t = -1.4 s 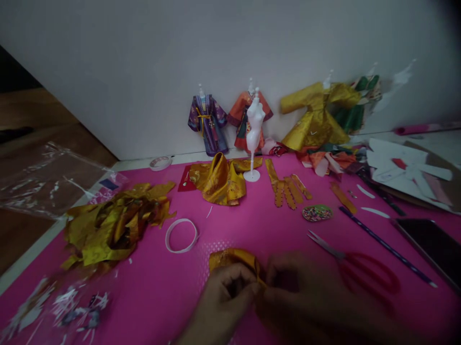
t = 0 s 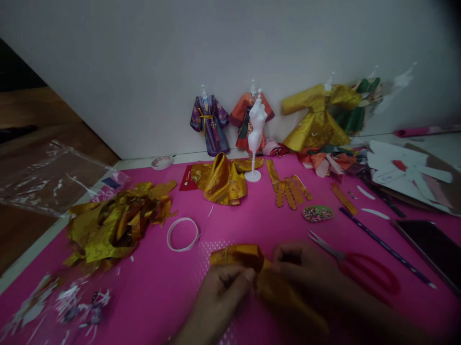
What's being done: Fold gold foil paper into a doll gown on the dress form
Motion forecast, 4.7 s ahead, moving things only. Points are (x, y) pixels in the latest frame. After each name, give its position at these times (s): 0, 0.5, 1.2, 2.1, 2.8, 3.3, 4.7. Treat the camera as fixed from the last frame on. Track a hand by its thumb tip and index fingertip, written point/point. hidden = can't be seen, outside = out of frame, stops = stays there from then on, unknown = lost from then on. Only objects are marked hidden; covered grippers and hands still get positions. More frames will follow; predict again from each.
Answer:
gold foil bodice piece with sleeves: (262, 273) (264, 274) (255, 266) (259, 268) (262, 278) (259, 281) (270, 289)
left hand: (257, 270)/(254, 303) (263, 274)/(256, 303) (264, 288)/(267, 305) (263, 285)/(259, 297) (257, 291)/(251, 302) (244, 267)/(243, 274) (257, 285)/(260, 292)
right hand: (269, 271)/(276, 277) (270, 265)/(278, 272) (271, 278)/(265, 284) (269, 270)/(271, 281) (268, 267)/(268, 275) (274, 291)/(268, 295) (283, 259)/(278, 262)

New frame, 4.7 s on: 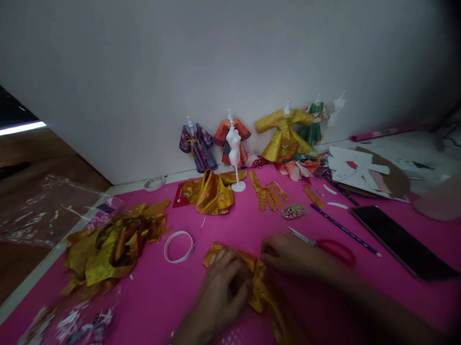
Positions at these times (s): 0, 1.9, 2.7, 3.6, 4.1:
gold foil bodice piece with sleeves: (258, 280) (262, 299) (263, 303) stops
left hand: (246, 278)/(249, 283) outside/(271, 341) outside/(264, 297) outside/(261, 299) (251, 281)/(257, 284)
right hand: (267, 254)/(264, 258) (302, 277)/(297, 274) (278, 318)/(262, 293) (282, 323)/(262, 299) (289, 327)/(273, 312)

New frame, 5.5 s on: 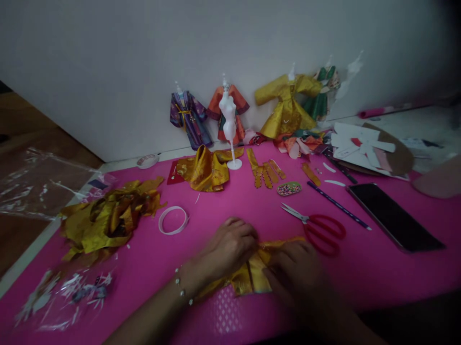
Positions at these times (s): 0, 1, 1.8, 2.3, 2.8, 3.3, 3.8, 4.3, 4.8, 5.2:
gold foil bodice piece with sleeves: (252, 269) (248, 272) (247, 272) (246, 272) (247, 273) (247, 273) (255, 275) (269, 279) (254, 275) (253, 282)
left hand: (257, 249)/(259, 251) (246, 248)/(254, 251) (250, 250)/(253, 250) (246, 250)/(254, 255) (253, 253)/(253, 259) (239, 257)/(239, 268) (254, 265)/(249, 273) (270, 282)/(262, 295) (274, 298)/(270, 330) (263, 311)/(266, 320)
right hand: (270, 265)/(273, 272) (272, 266)/(275, 277) (271, 269)/(272, 281) (273, 266)/(277, 278) (273, 269)/(275, 282) (273, 273)/(273, 288) (267, 294)/(264, 302) (281, 271)/(281, 272) (280, 285)/(291, 296) (285, 298)/(291, 309)

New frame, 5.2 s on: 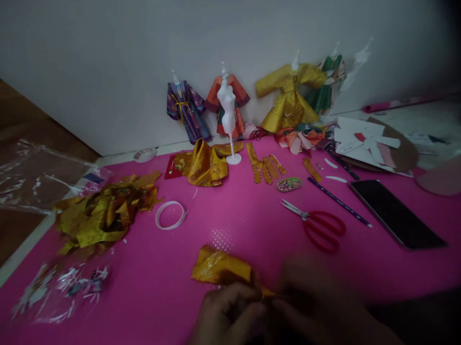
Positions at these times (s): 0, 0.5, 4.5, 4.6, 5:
left hand: (259, 308)/(262, 316) (270, 293)/(257, 315) unknown
right hand: (282, 295)/(288, 306) (277, 298)/(280, 314) (276, 268)/(271, 273) stops

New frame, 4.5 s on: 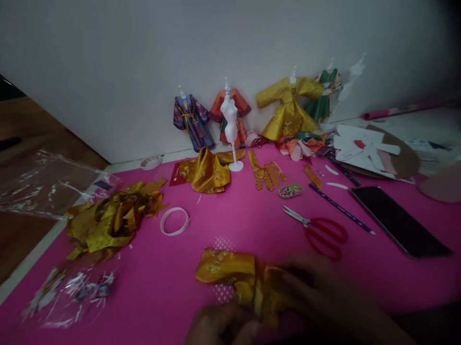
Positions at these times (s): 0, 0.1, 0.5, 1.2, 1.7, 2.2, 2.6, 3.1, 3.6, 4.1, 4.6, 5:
gold foil bodice piece with sleeves: (256, 283) (256, 283) (255, 282) (234, 243) (236, 237) (236, 238) (235, 236) (235, 239) (234, 239) (234, 239) (233, 239) (237, 244)
right hand: (279, 274)/(274, 280) (278, 274)/(274, 281) (278, 275)/(274, 283) (250, 220)/(243, 220) (241, 235)/(242, 244) (242, 242)/(240, 250) (244, 238)/(244, 251) (242, 239)/(243, 254) (244, 242)/(245, 256) (248, 244)/(247, 258) (245, 247)/(244, 254) (243, 248)/(244, 251)

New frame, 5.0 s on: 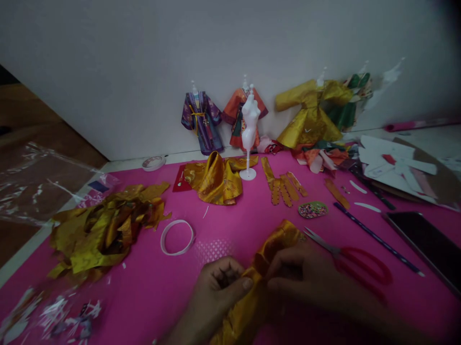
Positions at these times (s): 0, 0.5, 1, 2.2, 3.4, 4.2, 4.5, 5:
gold foil bodice piece with sleeves: (258, 280) (259, 282) (262, 282) (269, 264) (255, 277) (255, 283) stops
left hand: (255, 277)/(241, 286) (261, 288)/(245, 296) (259, 293)/(244, 299) (253, 308)/(257, 312) (238, 274)/(244, 283) (258, 298)/(256, 317) (256, 294)/(255, 316) (258, 306)/(254, 324)
right hand: (265, 287)/(266, 289) (263, 291)/(265, 296) (267, 290)/(267, 299) unknown

